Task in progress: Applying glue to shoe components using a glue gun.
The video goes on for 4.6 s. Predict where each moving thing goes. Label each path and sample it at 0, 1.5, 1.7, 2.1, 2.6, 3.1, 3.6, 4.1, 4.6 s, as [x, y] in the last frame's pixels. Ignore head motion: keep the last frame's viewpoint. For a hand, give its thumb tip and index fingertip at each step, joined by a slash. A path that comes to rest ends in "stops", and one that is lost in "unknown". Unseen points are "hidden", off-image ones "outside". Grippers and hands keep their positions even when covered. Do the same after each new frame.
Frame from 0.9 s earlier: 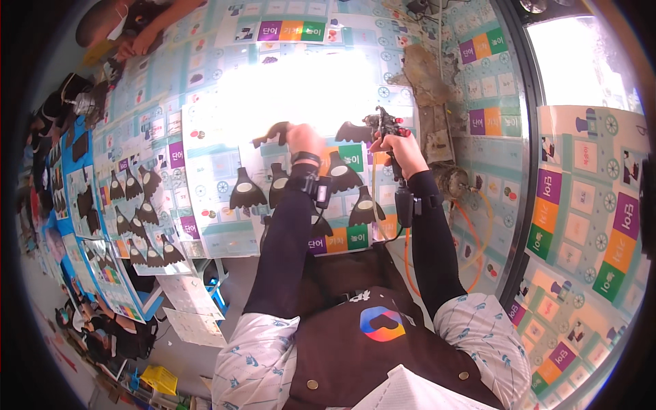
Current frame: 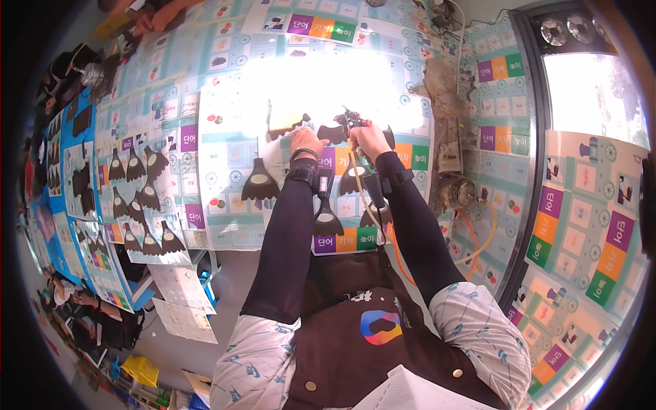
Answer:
glue spray gun with hose: [354, 123] [360, 118] [361, 124] [351, 125] [364, 123] [363, 128] [380, 129] [323, 124] [305, 121]
black scalloped shoe piece: [285, 127] [258, 134] [258, 134] [258, 134] [258, 134] [258, 134] [257, 134] [289, 136] [291, 137]
left hand: [328, 141]/[306, 135] [327, 142]/[305, 133] [327, 143]/[309, 136] [328, 142]/[309, 138] [327, 141]/[307, 135] [326, 143]/[312, 140] [253, 120]/[235, 123] [287, 137]/[274, 138] [288, 141]/[272, 142]
right hand: [354, 134]/[351, 138] [363, 131]/[362, 140] [362, 136]/[363, 146] [354, 138]/[351, 144] [365, 135]/[363, 143] [363, 141]/[359, 144] [383, 148]/[374, 142] [325, 135]/[322, 143] [308, 131]/[306, 141]

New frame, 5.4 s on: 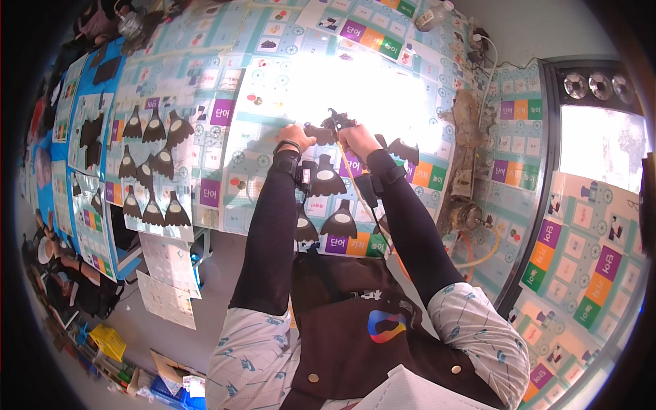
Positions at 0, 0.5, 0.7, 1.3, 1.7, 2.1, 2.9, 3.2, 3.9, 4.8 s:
glue spray gun with hose: [339, 122] [343, 123] [346, 122] [349, 121] [341, 124] [351, 126] [429, 222] [434, 230] stops
left hand: [314, 140]/[300, 134] [314, 141]/[300, 134] [314, 140]/[300, 134] [313, 140]/[299, 134] [313, 140]/[299, 134] [313, 140]/[299, 134] [258, 154]/[246, 149] [256, 177]/[246, 167] [280, 172]/[273, 169] [278, 237]/[268, 226]
right hand: [344, 136]/[341, 144] [347, 140]/[347, 146] [350, 141]/[350, 145] [351, 141]/[350, 143] [344, 141]/[346, 148] [354, 143]/[352, 151] [423, 235]/[431, 223] [408, 216]/[414, 208] [394, 185]/[396, 183] [390, 224]/[393, 209]

